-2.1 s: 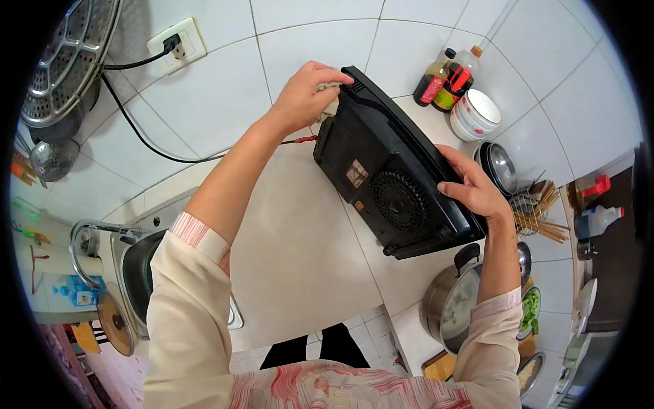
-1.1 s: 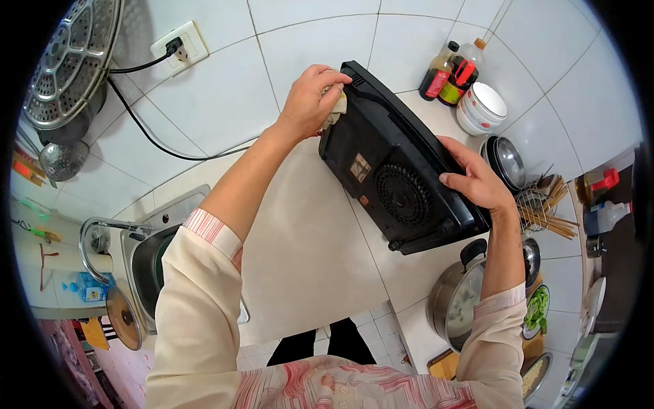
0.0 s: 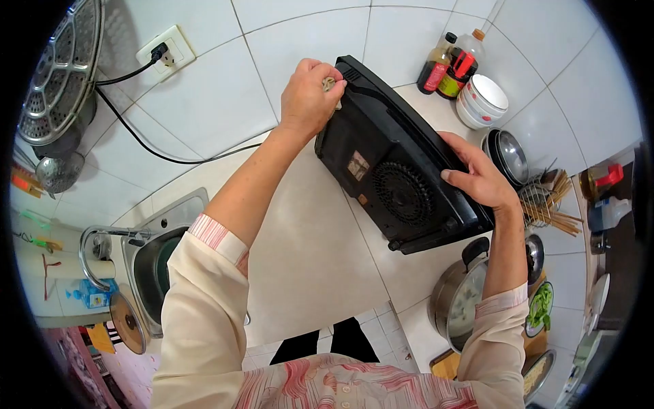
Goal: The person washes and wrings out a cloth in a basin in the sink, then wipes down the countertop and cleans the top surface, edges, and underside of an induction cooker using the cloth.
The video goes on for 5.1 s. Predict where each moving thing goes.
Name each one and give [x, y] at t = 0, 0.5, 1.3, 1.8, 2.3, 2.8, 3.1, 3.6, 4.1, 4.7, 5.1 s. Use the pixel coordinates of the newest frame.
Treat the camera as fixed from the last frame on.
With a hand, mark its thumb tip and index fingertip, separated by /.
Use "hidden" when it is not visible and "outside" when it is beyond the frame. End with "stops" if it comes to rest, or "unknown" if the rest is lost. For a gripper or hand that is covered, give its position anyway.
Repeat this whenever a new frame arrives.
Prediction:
black induction cooker: [397, 163] [397, 162] [391, 160] [379, 166] [375, 162] [372, 162] [379, 163] [371, 159] [375, 161] [379, 166] [385, 164]
beige cloth: [331, 88] [335, 89] [316, 96] [248, 185] [236, 166] [308, 76] [315, 107] [390, 237] [389, 165] [392, 259] [285, 163]
left hand: [342, 83]/[336, 81] [345, 81]/[338, 79] [327, 86]/[322, 84] [248, 167]/[257, 167] [241, 151]/[239, 136] [310, 81]/[295, 57] [318, 119]/[303, 81] [397, 259]/[404, 234] [392, 176]/[399, 146] [395, 258]/[396, 247] [279, 156]/[271, 152]

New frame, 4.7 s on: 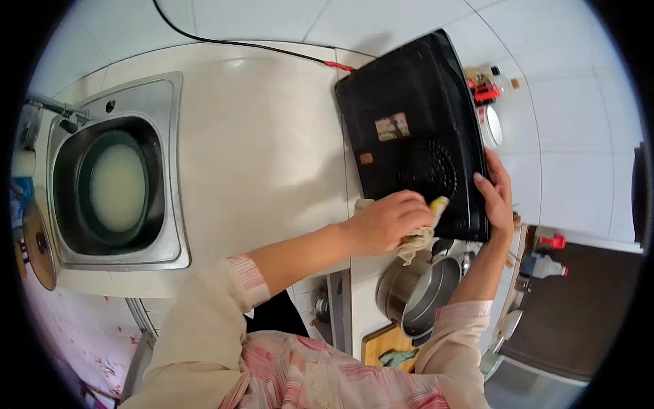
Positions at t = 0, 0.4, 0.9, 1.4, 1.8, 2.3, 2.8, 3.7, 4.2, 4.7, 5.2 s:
black induction cooker: [416, 138] [412, 138] [414, 140] [412, 139] [413, 144] [412, 150] [412, 156] [411, 161] [408, 159] [407, 162] [404, 163]
beige cloth: [417, 233] [310, 85] [324, 50] [421, 41] [379, 67] [336, 111] [351, 230] [408, 235] [382, 256] [336, 240] [382, 257]
left hand: [417, 233]/[431, 224] [309, 74]/[297, 65] [326, 43]/[310, 28] [419, 46]/[415, 21] [377, 67]/[382, 47] [343, 113]/[331, 96] [358, 249]/[356, 229] [407, 234]/[407, 217] [385, 256]/[395, 245] [327, 239]/[328, 228] [383, 252]/[391, 244]
right hand: [475, 178]/[481, 148] [478, 177]/[482, 147] [479, 179]/[481, 150] [477, 179]/[483, 150] [478, 180]/[485, 155] [476, 177]/[478, 155] [476, 175]/[479, 155] [474, 183]/[478, 162] [471, 183]/[477, 163] [470, 182]/[474, 162] [467, 189]/[469, 172]

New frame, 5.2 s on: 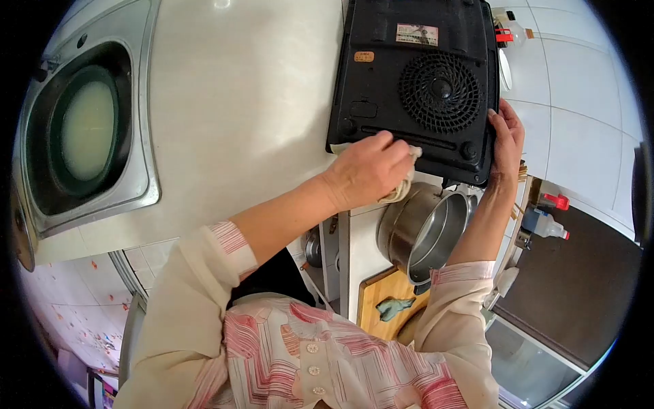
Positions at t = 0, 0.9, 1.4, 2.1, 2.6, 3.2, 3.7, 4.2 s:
beige cloth: [399, 177] [290, 135] [290, 135] [299, 129] [378, 152] [360, 134] [284, 49] outside
left hand: [398, 171]/[409, 161] [385, 159]/[363, 102] [381, 151]/[357, 104] [300, 149]/[303, 131] [359, 182]/[377, 152] [340, 160]/[342, 145] [271, 42]/[269, 35] outside
right hand: [489, 113]/[490, 97] [488, 114]/[488, 100] [489, 111]/[491, 98] [485, 115]/[485, 101] [494, 106]/[496, 90] [495, 104]/[496, 88] [478, 119]/[477, 102] [473, 118]/[470, 105]

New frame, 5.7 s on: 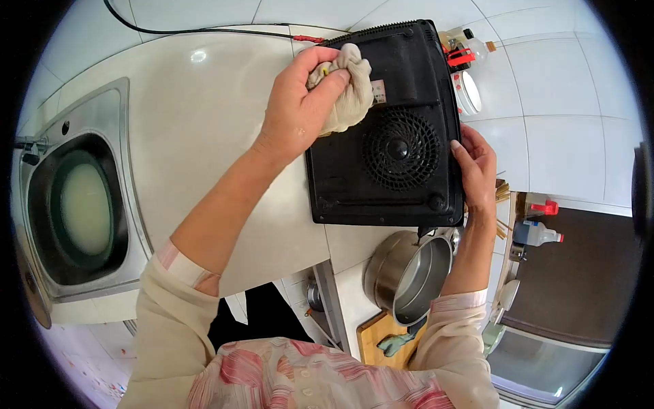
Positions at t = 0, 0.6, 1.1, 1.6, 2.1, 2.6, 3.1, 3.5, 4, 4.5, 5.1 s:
black induction cooker: [386, 128] [384, 121] [384, 149] [369, 147] [355, 145] [370, 143] [381, 131] [396, 119] [401, 133] [378, 130] [362, 131]
beige cloth: [342, 90] [356, 177] [221, 178] [206, 177] stops
green cloth: [394, 344] [394, 344] [394, 344] [394, 344] [395, 349] [380, 368] [283, 176] outside [428, 96] [394, 190] [399, 163]
left hand: [351, 80]/[350, 71] [348, 194]/[348, 175] [237, 210]/[239, 184] unknown

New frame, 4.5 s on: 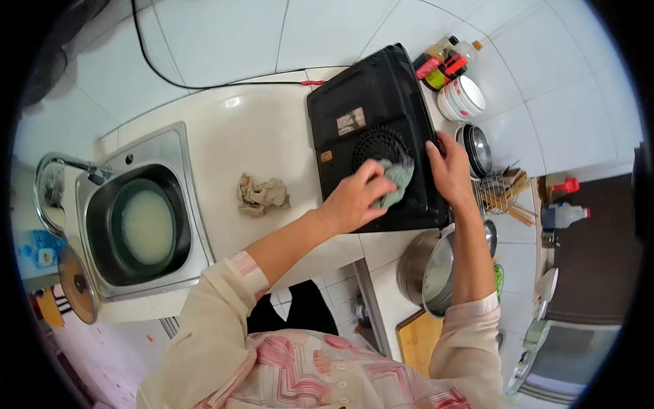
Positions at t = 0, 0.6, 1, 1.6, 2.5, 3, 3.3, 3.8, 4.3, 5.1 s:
black induction cooker: [378, 141] [373, 145] [377, 147] [387, 139] [393, 148] [386, 151] [384, 144] [376, 141] [404, 160] [421, 196]
green cloth: [393, 181] [381, 158] [339, 124] [348, 118] [351, 227] [424, 238] [406, 236] [288, 177] [277, 165] [318, 196]
left hand: [381, 208]/[392, 188] [380, 184]/[391, 164] [344, 147]/[343, 126] [358, 145]/[358, 122] [356, 221]/[353, 212] [429, 244]/[423, 230] [407, 248]/[411, 229] [292, 174]/[288, 153] [280, 157]/[294, 116] [306, 177]/[323, 115]
right hand: [430, 143]/[434, 134] [434, 148]/[438, 138] [437, 149]/[440, 136] [448, 140]/[451, 128] [449, 139]/[450, 128] [441, 137]/[446, 129] [419, 110]/[433, 124] [442, 144]/[446, 145] [473, 211]/[472, 195] [479, 262]/[474, 236]

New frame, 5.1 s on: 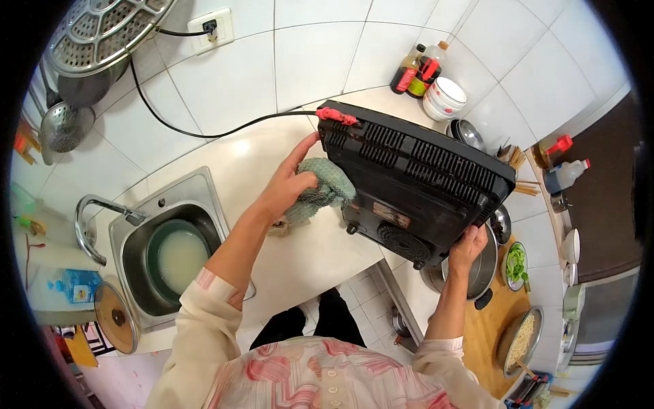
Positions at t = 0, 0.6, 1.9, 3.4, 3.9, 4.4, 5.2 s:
black induction cooker: [411, 184] [399, 179] [396, 180] [400, 195] [386, 193] [377, 186] [383, 188]
beige cloth: [279, 225] hidden [292, 213] [396, 157] [382, 133] [266, 128] [349, 132]
green cloth: [321, 188] [280, 204] [232, 190] stops
left hand: [313, 182]/[318, 138] [278, 200]/[284, 166] [290, 236]/[291, 206] [397, 179]/[424, 152] [381, 128]/[397, 101] [260, 116]/[265, 90] [331, 128]/[349, 111]
right hand: [473, 226]/[466, 207] [465, 216]/[460, 199] [466, 220]/[462, 203] [454, 219]/[451, 214] [444, 218]/[446, 210] [445, 210]/[444, 207] [442, 210]/[444, 206]

